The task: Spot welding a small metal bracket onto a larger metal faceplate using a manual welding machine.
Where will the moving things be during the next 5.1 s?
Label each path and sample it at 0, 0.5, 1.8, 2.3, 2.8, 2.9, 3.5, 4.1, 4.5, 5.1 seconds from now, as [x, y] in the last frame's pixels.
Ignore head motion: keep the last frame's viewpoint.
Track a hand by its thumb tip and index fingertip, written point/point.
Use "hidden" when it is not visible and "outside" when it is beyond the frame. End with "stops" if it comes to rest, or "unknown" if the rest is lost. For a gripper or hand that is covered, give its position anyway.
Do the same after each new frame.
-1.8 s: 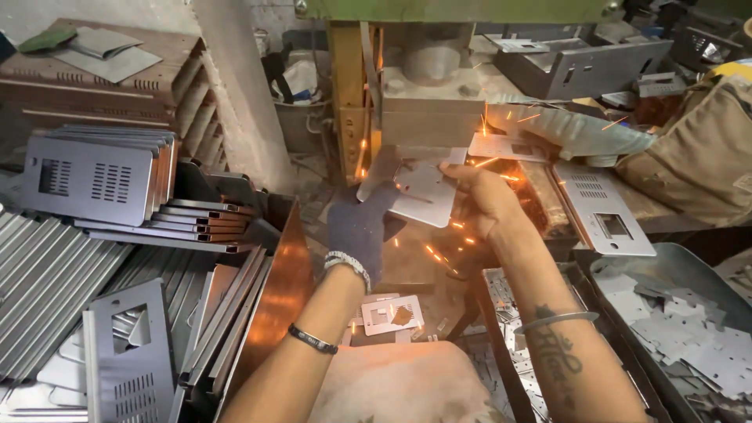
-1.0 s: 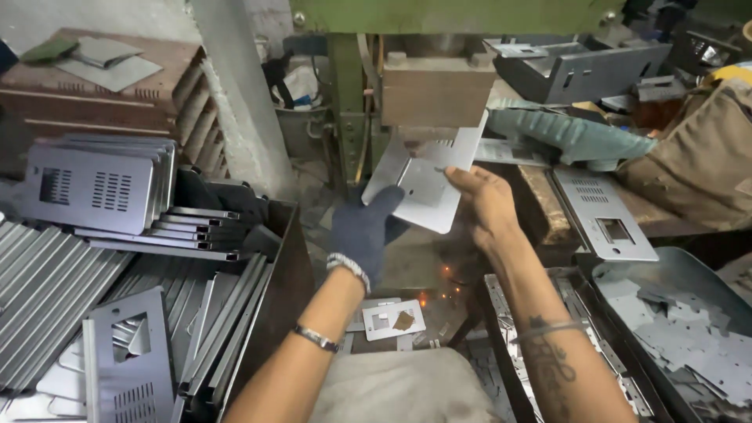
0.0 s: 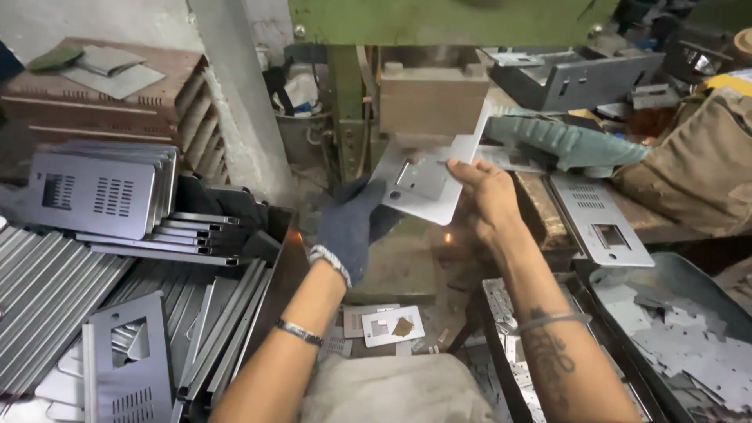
vented metal faceplate: [129, 369] [129, 369] [129, 369] [117, 386] [176, 281] [256, 296] [410, 318] [402, 308] [360, 281] [350, 271]
left hand: [378, 185]/[383, 181] [380, 180]/[381, 180] [132, 332]/[100, 321] [180, 339]/[166, 329] [138, 300]/[120, 250] [219, 302]/[220, 253] [431, 406]/[440, 382] [395, 333]/[407, 310] [357, 321]/[374, 310] [348, 310]/[361, 296]

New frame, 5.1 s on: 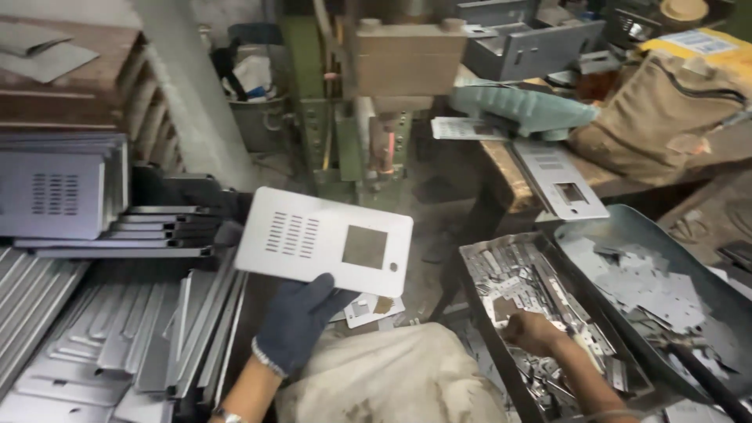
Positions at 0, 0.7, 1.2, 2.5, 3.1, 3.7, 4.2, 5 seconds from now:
vented metal faceplate: [324, 242] [322, 240] [323, 245] [315, 238] [340, 152] [338, 140] [342, 136] [355, 144]
small metal hinge bracket: hidden [411, 251] [359, 270] [348, 256] [380, 164] [378, 149] [378, 140] [379, 140]
left hand: [326, 282]/[337, 268] [322, 279]/[332, 258] [318, 282]/[328, 259] [304, 268]/[320, 253] [332, 170]/[346, 169] [339, 146]/[347, 147] [292, 147]/[297, 141] [310, 146]/[314, 140]
right hand: [508, 337]/[510, 333] [431, 260]/[428, 251] [375, 279]/[377, 275] [383, 280]/[376, 272] [421, 180]/[417, 179] [416, 151]/[412, 153] [419, 155]/[415, 155] [436, 161]/[433, 162]

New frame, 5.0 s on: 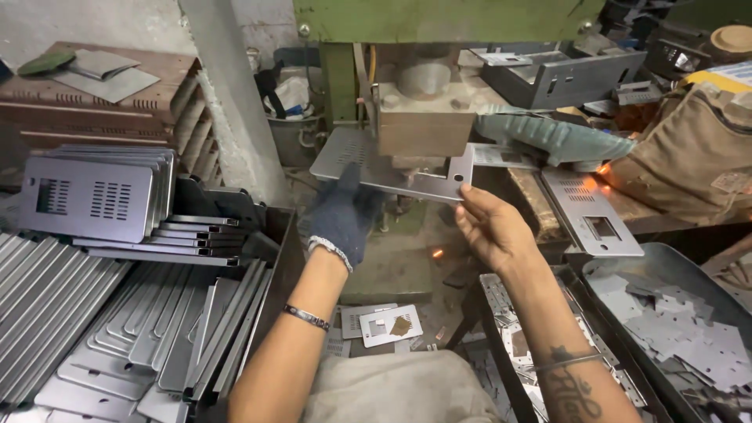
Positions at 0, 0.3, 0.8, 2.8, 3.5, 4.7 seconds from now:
vented metal faceplate: [390, 168] [380, 156] [364, 158] hidden [472, 266] [464, 274]
small square metal cover plate: hidden hidden hidden [619, 259] [462, 290] [445, 298]
left hand: [347, 169]/[351, 163] [338, 161]/[339, 152] [327, 162]/[327, 154] unknown
right hand: [469, 188]/[466, 188] [454, 181]/[452, 181] [437, 178]/[435, 176] [647, 270]/[644, 270] [503, 300]/[503, 276] [480, 295]/[478, 281]

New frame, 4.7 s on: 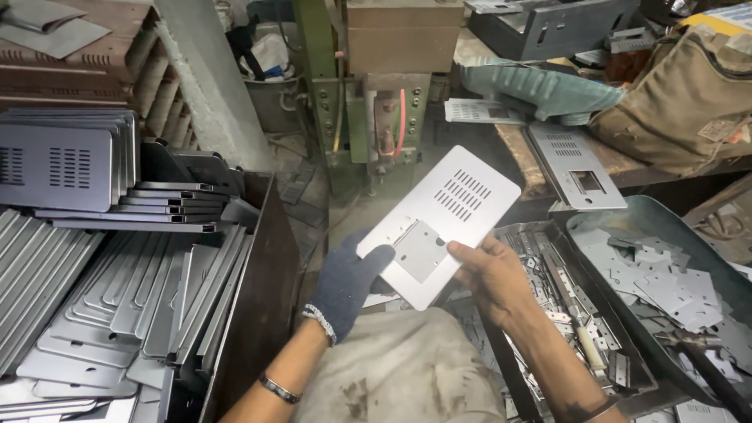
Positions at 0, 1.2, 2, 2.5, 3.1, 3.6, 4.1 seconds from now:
vented metal faceplate: [438, 226] [439, 215] [404, 135] [405, 141] [408, 132] [412, 132] [420, 123]
small square metal cover plate: [419, 250] [422, 241] [397, 149] [399, 154] [401, 144] [401, 144] [402, 135]
left hand: [388, 252]/[387, 237] [391, 241]/[389, 231] [362, 147]/[364, 150] [363, 149]/[364, 147] [367, 141]/[367, 135] [348, 142]/[357, 147] [352, 136]/[360, 137]
right hand: [455, 247]/[454, 233] [460, 234]/[456, 223] [431, 135]/[429, 132] [435, 136]/[428, 134] [433, 128]/[434, 122] [434, 127]/[430, 122] [441, 122]/[439, 116]

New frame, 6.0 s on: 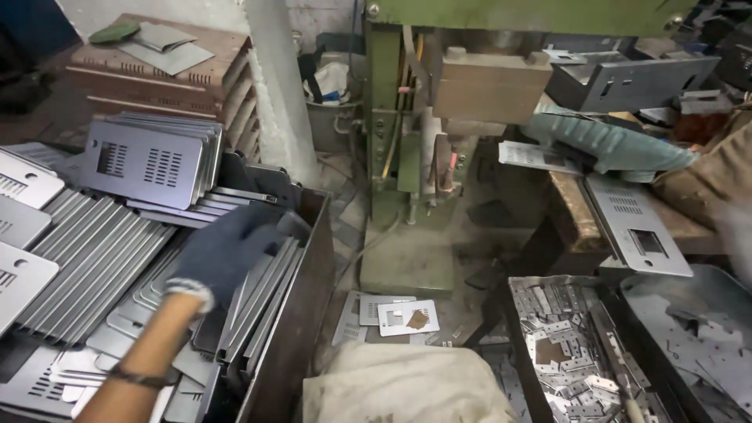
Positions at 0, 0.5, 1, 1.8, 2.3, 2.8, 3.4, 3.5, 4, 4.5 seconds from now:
vented metal faceplate: hidden [234, 279] [147, 243] [413, 265] [397, 252] [365, 239] [373, 252] [374, 253] [379, 256] [370, 252]
small metal hinge bracket: hidden hidden hidden hidden hidden hidden [437, 261] [417, 258] [403, 277] [399, 276]
left hand: [278, 233]/[270, 215] [240, 282]/[229, 286] [208, 244]/[133, 199] [438, 369]/[441, 335] [404, 298]/[407, 282] [356, 270]/[365, 250] [362, 284]/[376, 271] [362, 286]/[377, 275] [361, 280]/[374, 261] [353, 271]/[374, 258]
right hand: [708, 302]/[696, 293] [750, 325]/[735, 322] [652, 298]/[637, 299] [493, 258]/[478, 250] [527, 286]/[524, 286] [539, 366]/[537, 360] [443, 268]/[455, 261] [425, 267]/[437, 259] [413, 287]/[421, 275] [411, 278]/[415, 260]

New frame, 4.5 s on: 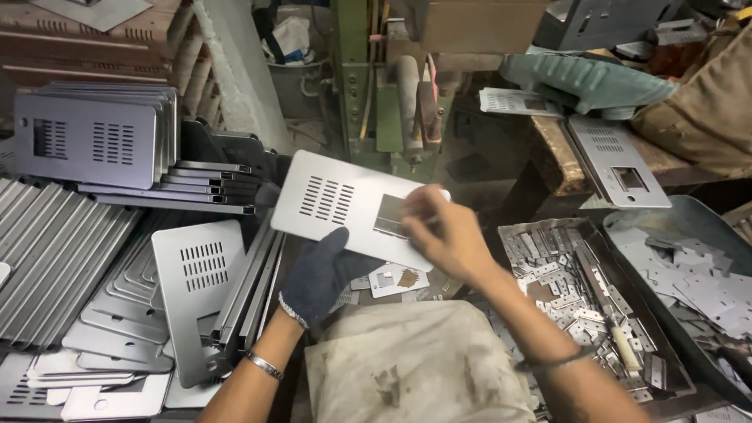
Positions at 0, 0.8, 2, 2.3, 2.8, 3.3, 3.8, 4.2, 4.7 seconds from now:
vented metal faceplate: [358, 210] [352, 207] [335, 211] [338, 212] [341, 213] [364, 198] [391, 159] [387, 99] [388, 109]
small metal hinge bracket: [391, 233] [387, 229] [370, 229] [373, 230] [378, 230] [411, 213] [439, 170] [430, 103] hidden
left hand: [343, 232]/[362, 217] [332, 232]/[353, 210] [335, 231]/[335, 211] [338, 234]/[336, 214] [345, 235]/[343, 215] [365, 222]/[372, 207] [394, 177]/[396, 169] [388, 105]/[393, 110] [397, 110]/[395, 115]
right hand: [404, 233]/[407, 214] [418, 245]/[411, 240] [399, 252]/[394, 240] [404, 251]/[397, 241] [409, 247]/[403, 238] [454, 228]/[448, 224] [484, 182]/[477, 179] [469, 113]/[463, 116] [468, 118]/[461, 121]

